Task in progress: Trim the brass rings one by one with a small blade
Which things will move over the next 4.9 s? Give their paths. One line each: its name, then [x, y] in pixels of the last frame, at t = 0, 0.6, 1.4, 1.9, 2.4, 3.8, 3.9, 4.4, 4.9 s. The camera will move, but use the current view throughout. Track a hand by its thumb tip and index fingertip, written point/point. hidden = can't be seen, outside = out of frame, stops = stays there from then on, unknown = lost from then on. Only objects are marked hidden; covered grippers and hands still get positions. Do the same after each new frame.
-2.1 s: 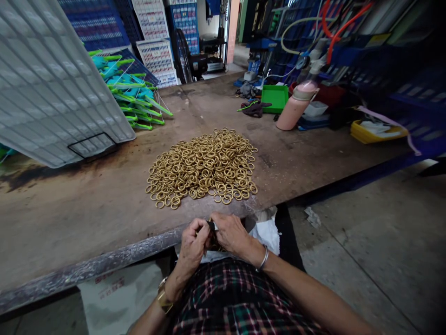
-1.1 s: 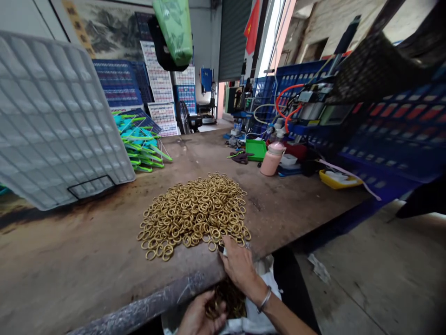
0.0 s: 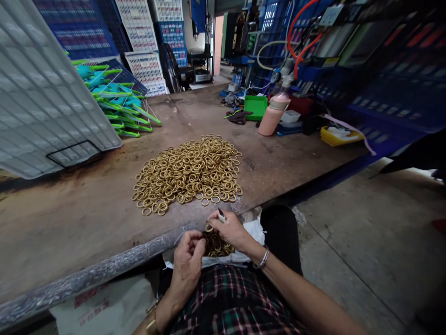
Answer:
small trimming blade: [222, 216] [218, 223] [218, 226] [207, 235] [213, 217] [208, 206] [207, 210] [208, 212] [206, 217]
brass ring: [209, 227] [207, 233] [205, 229] [203, 231] [205, 237] hidden hidden hidden hidden
brass ring: hidden hidden hidden hidden hidden [206, 208] [203, 213] [195, 219] [196, 224]
left hand: [205, 239]/[202, 237] [205, 231]/[209, 241] [202, 232]/[204, 241] [202, 232]/[205, 238] [204, 239]/[206, 247] [188, 219]/[188, 222] [189, 218]/[190, 216] [192, 217]/[193, 224] [193, 221]/[195, 231]
right hand: [209, 220]/[210, 223] [206, 226]/[208, 232] [211, 224]/[206, 228] [213, 238]/[207, 233] [219, 219]/[213, 214] [208, 207]/[208, 203] [208, 211]/[205, 207] [198, 212]/[198, 220] [196, 217]/[197, 222]

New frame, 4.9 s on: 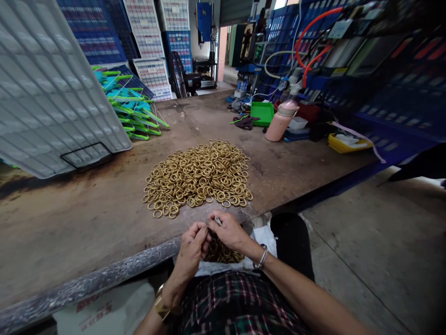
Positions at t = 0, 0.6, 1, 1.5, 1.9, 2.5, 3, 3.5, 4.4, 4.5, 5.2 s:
small trimming blade: [218, 221] [213, 227] [211, 229] [225, 197] [222, 197] [218, 215] [217, 217] [211, 225] [210, 194] [210, 194] [214, 202]
brass ring: hidden hidden hidden hidden [220, 201] [206, 219] [207, 222] [208, 221] [195, 226] hidden hidden
left hand: [207, 225]/[208, 235] [205, 224]/[204, 231] [206, 225]/[206, 234] [203, 225]/[203, 230] [198, 221]/[198, 226] [205, 218]/[207, 224] [206, 222]/[206, 229] [206, 221]/[208, 230] [197, 219]/[198, 218] [196, 219]/[199, 217] [202, 209]/[204, 214]
right hand: [209, 221]/[209, 226] [215, 229]/[209, 228] [216, 231]/[210, 227] [226, 199]/[226, 195] [227, 200]/[221, 196] [207, 213]/[208, 222] [208, 215]/[206, 221] [217, 228]/[210, 226] [213, 196]/[210, 190] [213, 196]/[211, 191] [203, 204]/[206, 208]

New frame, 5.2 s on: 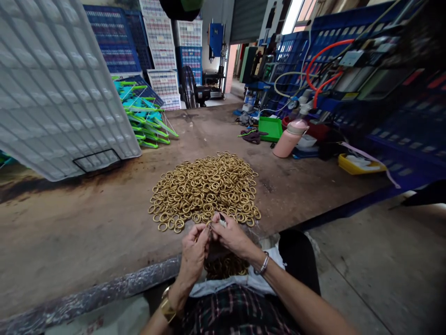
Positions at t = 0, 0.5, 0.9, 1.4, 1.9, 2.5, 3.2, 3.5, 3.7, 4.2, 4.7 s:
small trimming blade: [222, 220] [220, 226] [224, 228] [214, 236] [213, 237] [212, 208] [211, 219] [215, 220] [213, 222] [216, 227] [209, 234]
brass ring: [210, 226] [210, 229] [212, 232] [211, 231] [210, 232] [201, 239] hidden hidden hidden hidden hidden
brass ring: hidden hidden hidden hidden hidden hidden [203, 219] [203, 224] [204, 228] stops
left hand: [210, 227]/[211, 231] [211, 233]/[213, 237] [211, 233]/[211, 239] [212, 233]/[211, 240] [210, 233]/[210, 240] [201, 231]/[202, 238] [199, 220]/[200, 223] [201, 225]/[202, 228] [203, 228]/[205, 231] [203, 229]/[204, 237] [205, 230]/[205, 240]
right hand: [211, 222]/[214, 225] [210, 227]/[212, 233] [215, 226]/[211, 231] [218, 237]/[212, 235] [216, 235]/[212, 234] [213, 209]/[210, 206] [208, 219]/[202, 216] [205, 218]/[203, 225] [204, 221]/[208, 232] [210, 226]/[208, 231] [214, 234]/[208, 233]

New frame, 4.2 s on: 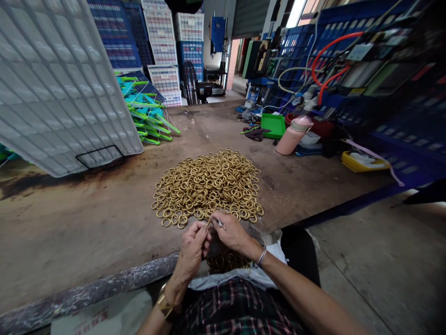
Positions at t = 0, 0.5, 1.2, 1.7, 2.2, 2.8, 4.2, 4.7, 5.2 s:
small trimming blade: [220, 223] [212, 230] [220, 209] [224, 212] [225, 232] [229, 238] [219, 249] stops
brass ring: [209, 223] [210, 225] [206, 235] hidden hidden hidden hidden hidden hidden
brass ring: hidden hidden hidden [222, 216] [213, 236] [218, 245] stops
left hand: [206, 225]/[208, 233] [209, 226]/[209, 235] [207, 229]/[209, 236] [208, 227]/[205, 228] [211, 235]/[211, 238] [219, 245]/[218, 247] [217, 246]/[216, 253] [216, 246]/[215, 255] [216, 247]/[215, 259]
right hand: [214, 222]/[211, 226] [217, 230]/[211, 228] [225, 211]/[221, 206] [223, 213]/[219, 210] [216, 230]/[212, 232] [219, 236]/[220, 243] [224, 250]/[216, 246] [222, 251]/[216, 245] [221, 252]/[217, 247]

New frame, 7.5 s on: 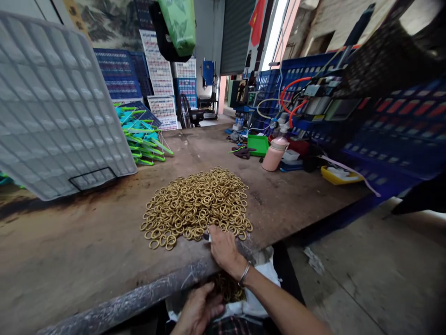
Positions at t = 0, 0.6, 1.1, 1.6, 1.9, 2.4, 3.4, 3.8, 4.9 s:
small trimming blade: [208, 237] [223, 241] [234, 257] [229, 267] [227, 268] [228, 266] [215, 279] [224, 263] [217, 245]
brass ring: hidden [210, 246] [219, 265] [218, 276] [217, 277] [216, 276] [213, 275] [218, 278] hidden
left hand: [214, 281]/[214, 278] [213, 281]/[213, 287] [214, 280]/[210, 276] [216, 276]/[218, 287] [217, 277]/[221, 289] [216, 280]/[219, 288] [213, 277]/[214, 292] [218, 286]/[224, 298] [208, 244]/[207, 246]
right hand: [216, 236]/[211, 234] [214, 245]/[216, 248] [222, 261]/[225, 267] [219, 268]/[222, 277] [217, 270]/[219, 277] [217, 265]/[215, 272] [222, 284]/[214, 280] [230, 266]/[223, 259] [210, 245]/[207, 245]

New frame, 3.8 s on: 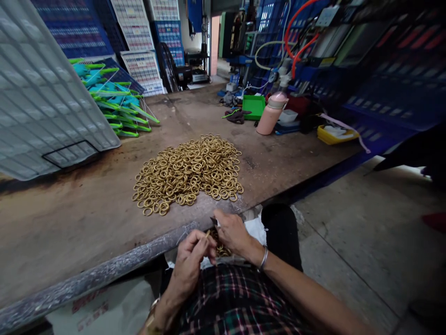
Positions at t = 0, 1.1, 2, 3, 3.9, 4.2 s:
small trimming blade: [215, 222] [208, 208] [206, 202] [205, 210] [201, 218] [213, 195]
left hand: [208, 240]/[214, 249] [198, 207]/[199, 209] [190, 208]/[194, 213] [190, 213]/[193, 219] [195, 215]/[195, 225] [193, 215]/[197, 225]
right hand: [221, 224]/[214, 219] [202, 208]/[198, 209] [196, 204]/[198, 209] [199, 210]/[196, 213] [206, 220]/[200, 216] [217, 199]/[212, 195]

